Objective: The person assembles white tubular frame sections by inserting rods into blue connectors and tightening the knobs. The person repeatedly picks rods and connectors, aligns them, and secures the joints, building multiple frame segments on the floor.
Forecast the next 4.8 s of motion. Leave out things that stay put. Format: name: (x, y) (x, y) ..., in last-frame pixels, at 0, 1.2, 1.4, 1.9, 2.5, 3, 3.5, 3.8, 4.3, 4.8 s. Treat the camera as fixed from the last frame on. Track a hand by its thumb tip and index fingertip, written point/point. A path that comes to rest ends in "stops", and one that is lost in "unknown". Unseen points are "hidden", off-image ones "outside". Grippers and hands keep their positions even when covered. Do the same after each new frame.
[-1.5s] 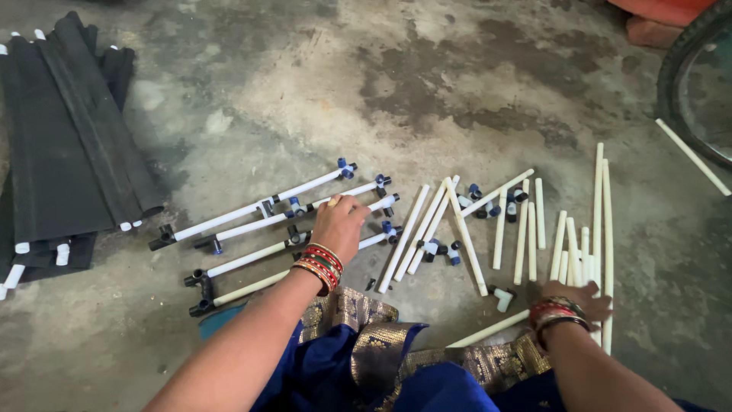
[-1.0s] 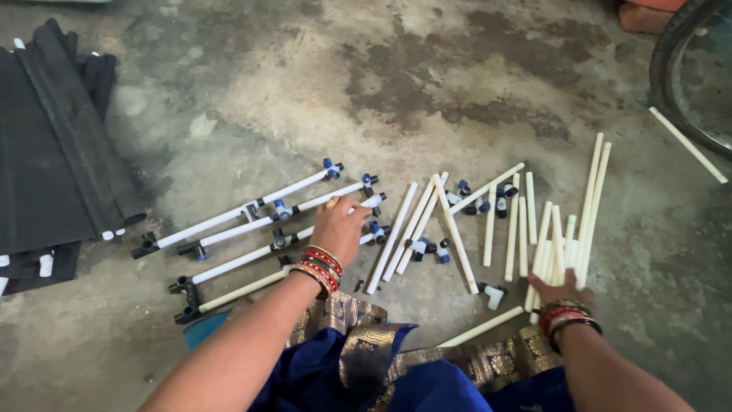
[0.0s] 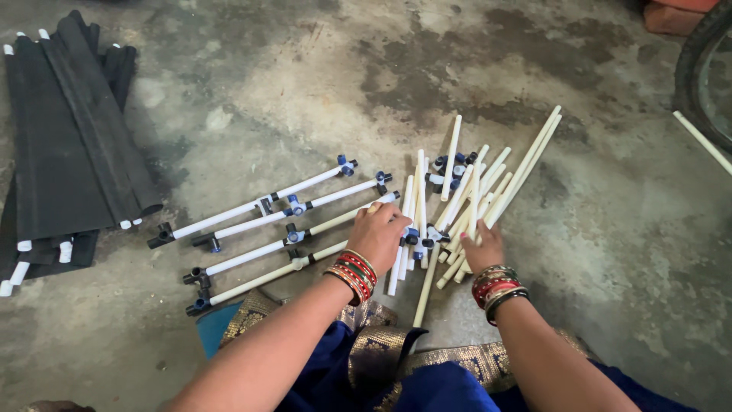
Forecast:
short white rod: hidden (482, 207) (490, 183) (476, 178) (463, 194) (451, 191) (456, 187) (452, 193) (462, 193) (471, 191)
bunch of loose white rods: (483, 206) (466, 235) stops
left hand: (396, 232)/(409, 226) (365, 231)/(370, 221) (375, 226)/(378, 214) (423, 227)/(415, 217) (346, 219)/(348, 216) (340, 246)/(340, 244) (335, 252)/(337, 235) (338, 247)/(343, 228) (346, 248)/(352, 228) (356, 247)/(364, 226)
right hand: (463, 236)/(480, 221) (469, 238)/(475, 244) (465, 210)/(467, 210) (434, 210)/(433, 206) (464, 188)/(464, 186) (451, 183)/(449, 183) (459, 181)/(455, 183) (453, 187)/(451, 188) (466, 188)/(464, 188) (474, 186)/(470, 183)

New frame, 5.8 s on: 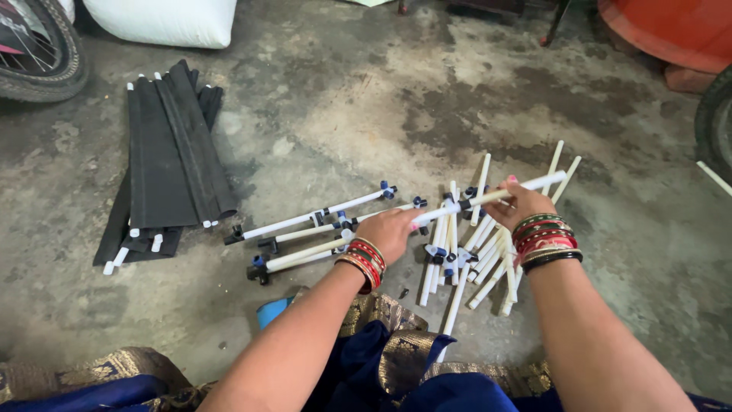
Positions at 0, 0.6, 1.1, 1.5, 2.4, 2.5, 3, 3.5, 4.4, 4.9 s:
white tube frame section with connectors: (355, 238) (354, 240) (359, 253) (357, 239) (345, 233) (344, 233) (342, 232) (338, 231) (294, 275) (292, 269)
short white rod: (515, 189) (522, 187) (514, 160) (514, 161) (505, 161) (506, 163) (504, 169) (507, 185) (424, 240) (419, 234)
left hand: (414, 223)/(423, 210) (414, 224)/(426, 211) (422, 218)/(426, 206) (424, 212)/(430, 198) (425, 198)/(424, 194) (426, 200)/(423, 198) (421, 202)/(421, 197) (426, 211)/(423, 207) (370, 260)/(364, 256) (359, 236)/(362, 234)
right hand: (513, 179)/(506, 185) (506, 177)/(505, 188) (494, 167)/(491, 167) (491, 161)/(491, 170) (474, 171)/(470, 171) (474, 172)/(473, 177) (472, 176)/(469, 181) (469, 184)/(472, 197) (514, 252)/(508, 261) (509, 261)/(516, 261)

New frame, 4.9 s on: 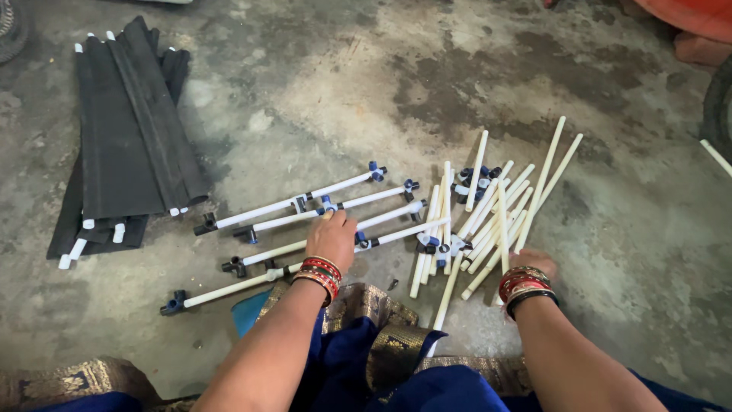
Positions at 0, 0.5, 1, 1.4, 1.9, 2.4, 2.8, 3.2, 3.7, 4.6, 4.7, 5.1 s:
white tube frame section with connectors: (325, 239) (325, 239) (328, 241) (326, 228) (326, 225) (331, 223) (334, 224) (344, 213) (343, 218) stops
short white rod: hidden hidden hidden (508, 205) (502, 170) (508, 163) (526, 174) (528, 154) (528, 169) (530, 147) (532, 143) (528, 139)
left hand: (348, 234)/(352, 231) (364, 232)/(361, 224) (369, 229)/(369, 223) (357, 217)/(365, 205) (382, 208)/(381, 202) (391, 207)/(392, 199) (394, 204)/(397, 197) (401, 198)/(402, 193) (403, 195)/(404, 190) (408, 192)/(406, 196) stops
right hand: (509, 253)/(516, 253) (507, 247)/(519, 242) (478, 227)/(498, 236) (485, 228)/(492, 233) (466, 179)/(463, 179) (465, 179)/(464, 180) (472, 173)/(472, 176) (478, 163)/(473, 165) (479, 155)/(475, 159) (482, 163)/(476, 165) (481, 158)/(477, 164) (510, 146)/(505, 137)

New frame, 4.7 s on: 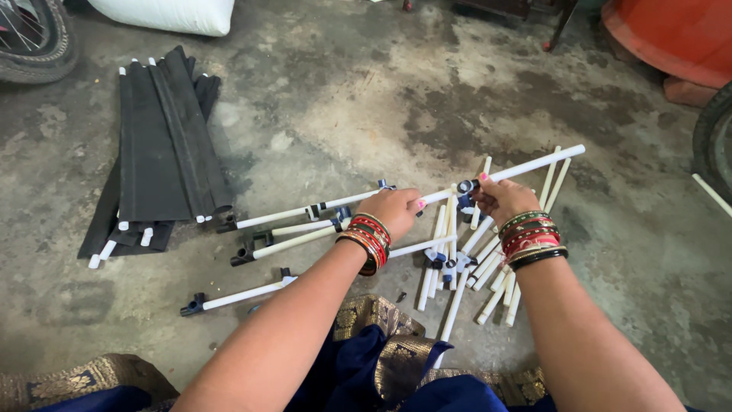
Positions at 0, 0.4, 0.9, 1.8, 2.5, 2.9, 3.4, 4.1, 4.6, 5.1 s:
short white rod: (532, 165) (529, 160) (533, 165) (531, 169) (534, 167) (533, 155) (526, 173) (525, 170) (522, 172) (515, 176)
right hand: (485, 177)/(482, 182) (512, 167)/(508, 159) (509, 157)/(503, 163) (516, 167)/(514, 172) (522, 173)/(519, 171) (516, 165)/(508, 161) (501, 177)/(500, 181) (507, 178)/(502, 169) (513, 174)/(509, 169) (498, 174)/(492, 175)

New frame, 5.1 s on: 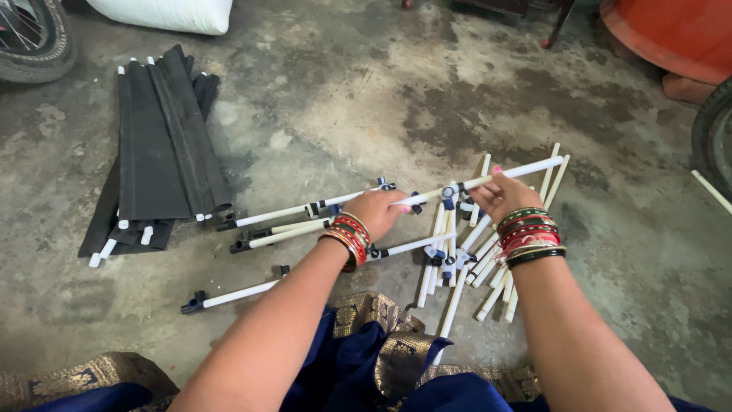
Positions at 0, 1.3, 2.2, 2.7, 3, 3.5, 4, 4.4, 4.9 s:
white tube frame section with connectors: (347, 219) (300, 243) stops
white tube frame section with connectors: (335, 215) (340, 199) (349, 199) (358, 194) (361, 193) (365, 194) (368, 192) (376, 192) (377, 207)
short white rod: (514, 173) (434, 217) stops
short white rod: hidden hidden (509, 216) (509, 183) (516, 184) (526, 181) (527, 177) (542, 166) (529, 143)
left hand: (406, 207)/(403, 207) (357, 215)/(366, 209) (355, 210)/(362, 203) (363, 206)/(384, 192) (368, 205)/(390, 190) (373, 204)/(396, 188) (379, 201)/(402, 185) (393, 199)/(413, 186) (406, 201)/(406, 195)
right hand: (496, 171)/(491, 172) (514, 244)/(515, 241) (488, 236)/(489, 240) (487, 186)/(489, 184) (493, 185)/(499, 182) (501, 180)/(501, 179) (503, 182)/(505, 178) (509, 178)/(514, 170) (497, 165)/(504, 149)

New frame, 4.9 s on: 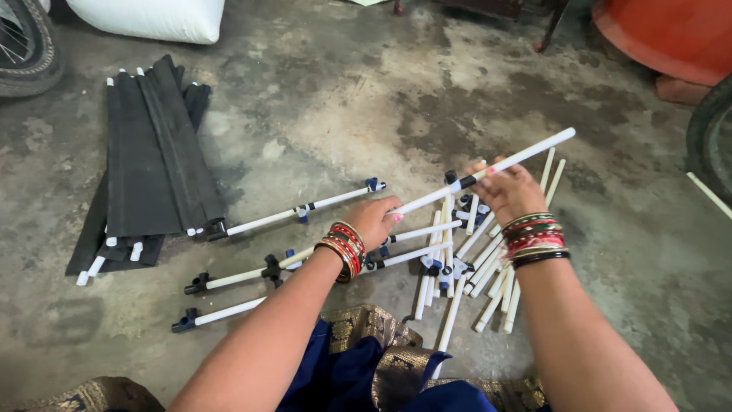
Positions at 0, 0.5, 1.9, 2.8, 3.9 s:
white tube frame section with connectors: (368, 227) (364, 212) (354, 216) (340, 228) (269, 259)
short white rod: (524, 154) (538, 196) (522, 185) (507, 189) (398, 202)
left hand: (400, 216)/(399, 209) (409, 214)/(409, 211) (397, 213)/(400, 205) (406, 215)/(408, 212) (329, 233)/(334, 224)
right hand: (492, 177)/(499, 160) (501, 181)/(500, 194) (503, 182)/(500, 187) (485, 182)/(481, 191) (489, 226)/(480, 225)

